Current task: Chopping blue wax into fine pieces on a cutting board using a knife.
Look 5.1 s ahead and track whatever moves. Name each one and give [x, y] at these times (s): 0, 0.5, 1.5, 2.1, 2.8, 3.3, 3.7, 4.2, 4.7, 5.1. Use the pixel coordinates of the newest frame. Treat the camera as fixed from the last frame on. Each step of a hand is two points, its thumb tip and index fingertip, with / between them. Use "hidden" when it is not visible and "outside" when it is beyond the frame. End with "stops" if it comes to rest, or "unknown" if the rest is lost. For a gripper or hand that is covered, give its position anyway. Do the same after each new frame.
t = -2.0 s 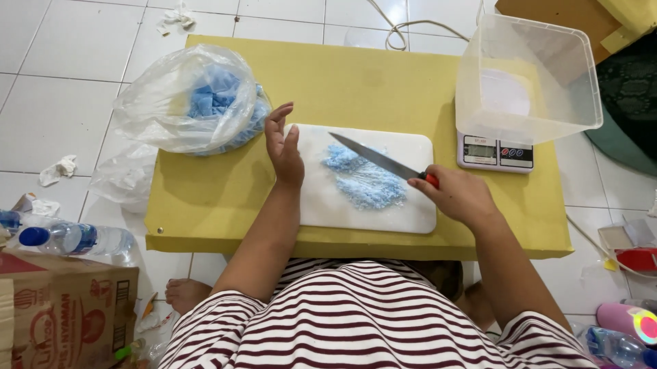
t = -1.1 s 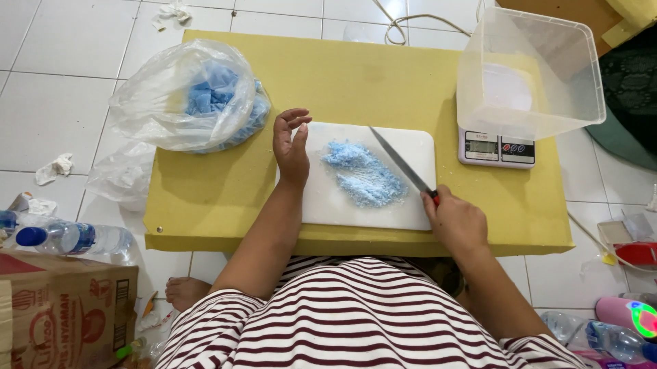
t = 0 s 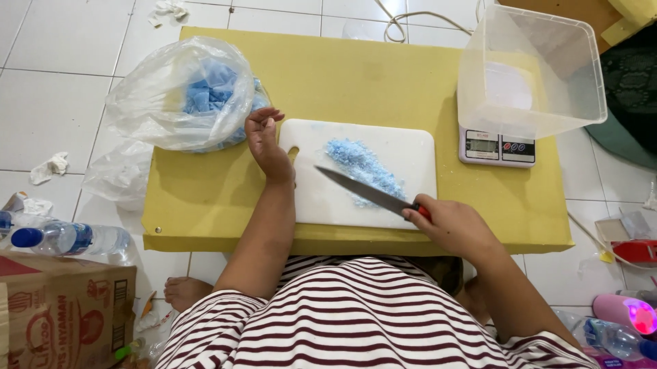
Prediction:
kitchen knife with red and black handle: [392, 204] [409, 182] [367, 125] [395, 142] [412, 147] [401, 162] [401, 159] [401, 159] [403, 158] [408, 162]
left hand: [268, 120]/[267, 110] [269, 121]/[269, 112] [260, 123]/[260, 114] [258, 123]/[259, 115] [263, 122]/[263, 114] [265, 121]/[266, 112] [264, 124]/[269, 116] [264, 124]/[269, 117] [282, 113]/[281, 114] [274, 123]/[239, 100]
right hand: [407, 213]/[419, 216] [426, 191]/[437, 192] [377, 130]/[387, 126] [407, 144]/[419, 140] [420, 162]/[433, 150] [420, 164]/[422, 153] [518, 110]/[524, 104] [507, 113]/[527, 94] [409, 165]/[418, 151] [410, 171]/[427, 161]

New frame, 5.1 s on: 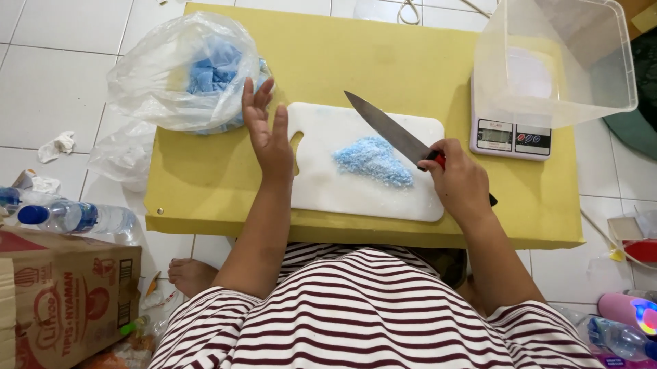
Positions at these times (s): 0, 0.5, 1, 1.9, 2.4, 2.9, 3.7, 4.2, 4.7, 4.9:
kitchen knife with red and black handle: [417, 152] [377, 180] [434, 151] [375, 130] [360, 126] [365, 127] stops
left hand: [280, 107]/[244, 82] [272, 128]/[254, 113] [281, 124]/[268, 109] [352, 124]/[329, 104] [339, 123]/[316, 106] [342, 127]/[320, 107] [334, 133]/[322, 107] [326, 134]/[321, 107] [318, 128]/[313, 104] [319, 129]/[313, 105]
right hand: [419, 161]/[437, 151] [378, 191]/[391, 180] [446, 173]/[452, 155] [384, 135]/[388, 125] [362, 122]/[390, 118] [369, 101]/[391, 121] [379, 96]/[394, 111] [383, 100]/[398, 115] [384, 102]/[398, 116] [381, 97]/[397, 111]

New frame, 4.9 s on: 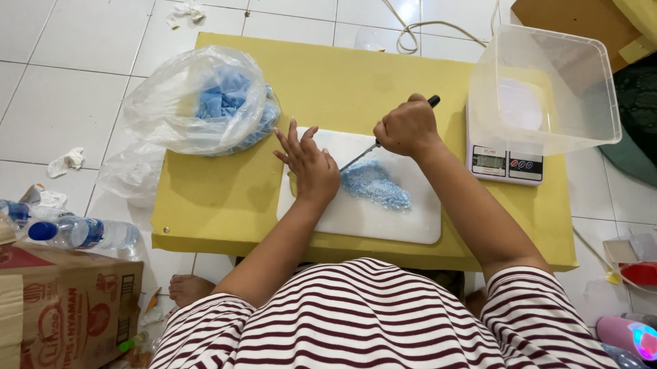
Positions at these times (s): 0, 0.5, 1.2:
right hand: [381, 124]/[397, 137] [373, 116]/[386, 128] [384, 122]/[400, 138]

